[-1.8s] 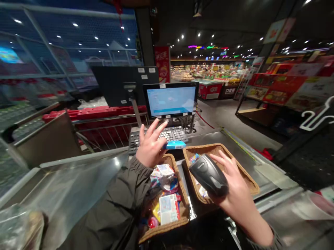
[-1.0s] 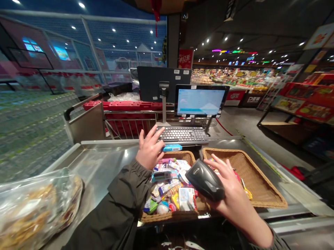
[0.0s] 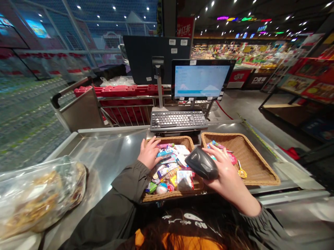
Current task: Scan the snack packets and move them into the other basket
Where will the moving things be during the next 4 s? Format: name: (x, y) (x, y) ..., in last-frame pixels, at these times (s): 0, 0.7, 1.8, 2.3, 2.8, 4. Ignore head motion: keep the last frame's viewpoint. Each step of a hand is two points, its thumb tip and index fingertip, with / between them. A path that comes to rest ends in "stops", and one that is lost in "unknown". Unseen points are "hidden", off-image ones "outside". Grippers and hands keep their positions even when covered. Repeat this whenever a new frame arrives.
black barcode scanner: (201, 163) (220, 158) (280, 170) (282, 170) (283, 171) (197, 162)
left hand: (162, 156)/(161, 155) (176, 147)/(176, 141) unknown
right hand: (205, 174)/(199, 158) (222, 168)/(220, 153) (275, 177)/(279, 167) (276, 177)/(282, 166) (277, 178)/(283, 167) (201, 172)/(194, 156)

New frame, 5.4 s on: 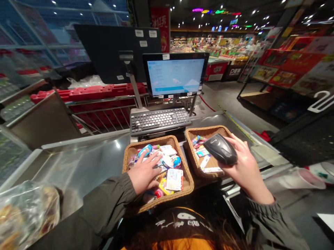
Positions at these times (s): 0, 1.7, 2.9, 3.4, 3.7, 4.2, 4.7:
black barcode scanner: (221, 149) (268, 159) (186, 163) (189, 163) (193, 161) (197, 160) (215, 156)
white and purple snack stick: (211, 169) (228, 154) (158, 137) (157, 141) (159, 146) (164, 149) hidden
left hand: (160, 184)/(162, 173) (229, 151)/(226, 149) (143, 144)/(142, 147) (143, 147)/(141, 150) (147, 151)/(146, 154) (156, 155)/(155, 157) (163, 146)/(164, 145)
right hand: (219, 160)/(218, 146) (264, 166)/(268, 154) (192, 172)/(183, 158) (193, 174)/(186, 159) (196, 172)/(190, 156) (201, 171)/(195, 155) (216, 167)/(213, 151)

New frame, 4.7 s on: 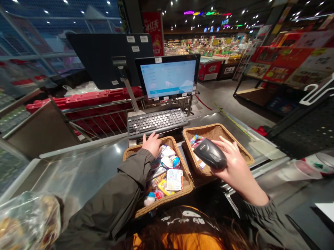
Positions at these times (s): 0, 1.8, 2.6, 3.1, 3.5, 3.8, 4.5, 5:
black barcode scanner: (211, 153) (257, 154) (222, 149) (175, 159) (169, 166) (176, 165) (178, 162) (180, 158)
white and purple snack stick: (202, 165) (219, 155) (186, 115) (123, 132) (116, 139) (127, 142) (136, 154) (144, 172)
left hand: (161, 147)/(162, 146) (214, 161)/(215, 155) (164, 120)/(167, 118) (109, 142)/(112, 135) (100, 149)/(103, 144) (112, 152)/(114, 147) (128, 164)/(127, 161) (140, 170)/(134, 172)
right hand: (212, 165)/(208, 148) (254, 161)/(257, 149) (219, 158)/(219, 143) (176, 170)/(170, 153) (173, 176)/(163, 161) (179, 176)/(171, 161) (182, 173)/(175, 159) (183, 168)/(177, 156)

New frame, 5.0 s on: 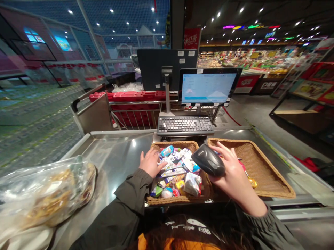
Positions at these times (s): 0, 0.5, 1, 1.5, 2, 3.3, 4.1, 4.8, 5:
black barcode scanner: (209, 160) (257, 163) (304, 184) (306, 184) (303, 182) (239, 164) (206, 168) (211, 172) (215, 171)
round red-lidded snack cup: (238, 165) (238, 165) (238, 165) (238, 165) (238, 168) (216, 129) (170, 141) (177, 176) (180, 183)
left hand: (166, 162)/(160, 163) (198, 156)/(194, 151) (236, 164)/(237, 154) (235, 168)/(240, 158) (236, 172)/(239, 161) (213, 122)/(207, 125) (168, 133)/(166, 137) (178, 167)/(175, 169) (182, 174)/(180, 173)
right hand: (211, 171)/(206, 158) (254, 172)/(256, 158) (297, 190)/(302, 180) (303, 193)/(307, 179) (300, 190)/(304, 176) (240, 170)/(237, 153) (209, 178)/(204, 162) (215, 184)/(210, 169) (219, 183)/(214, 168)

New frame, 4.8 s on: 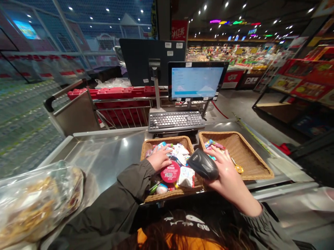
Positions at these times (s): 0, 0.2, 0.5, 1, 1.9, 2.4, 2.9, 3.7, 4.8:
black barcode scanner: (203, 164) (207, 163) (232, 159) (272, 167) (275, 164) (279, 170) (253, 158) (194, 159) (201, 157)
round red-lidded snack cup: (170, 172) (174, 178) stops
white and purple snack stick: hidden hidden hidden (219, 153) (219, 153) (227, 153) (225, 124) (171, 127) (172, 142)
left hand: (171, 162)/(169, 165) (175, 169)/(174, 168) (184, 163)/(185, 156) (220, 153)/(220, 147) (224, 158)/(223, 154) (229, 148)/(229, 148) (223, 118)/(220, 121) (158, 131)/(157, 131) (167, 145)/(164, 144)
right hand: (207, 175)/(202, 161) (210, 174)/(205, 160) (232, 169)/(231, 156) (269, 174)/(270, 166) (271, 171)/(275, 159) (276, 177)/(279, 166) (248, 165)/(254, 150) (196, 169)/(191, 152) (203, 168)/(201, 154)

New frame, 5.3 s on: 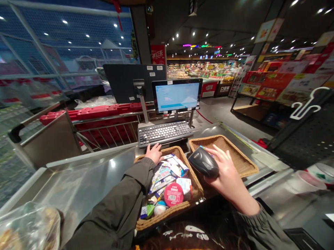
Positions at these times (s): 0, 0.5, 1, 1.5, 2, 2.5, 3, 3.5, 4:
black barcode scanner: (204, 162) (242, 155) (253, 158) (256, 158) (253, 156) (225, 163) (204, 168) (201, 166) (204, 165)
green and pink candy pack: (209, 163) (209, 163) (209, 163) (212, 165) (225, 140) (192, 133) (173, 138) (170, 149) (179, 177)
left hand: (163, 158)/(162, 158) (198, 156)/(196, 149) (213, 161)/(214, 157) (212, 162)/(213, 157) (224, 139)/(226, 134) (189, 135)/(190, 129) (166, 144)/(167, 138) (164, 155)/(164, 149) (173, 179)/(176, 172)
right hand: (207, 173)/(203, 157) (241, 164)/(241, 153) (252, 165)/(254, 155) (256, 165)/(256, 155) (250, 163)/(254, 151) (223, 170)/(221, 154) (205, 177)/(199, 159) (203, 176)/(198, 160) (206, 176)/(202, 160)

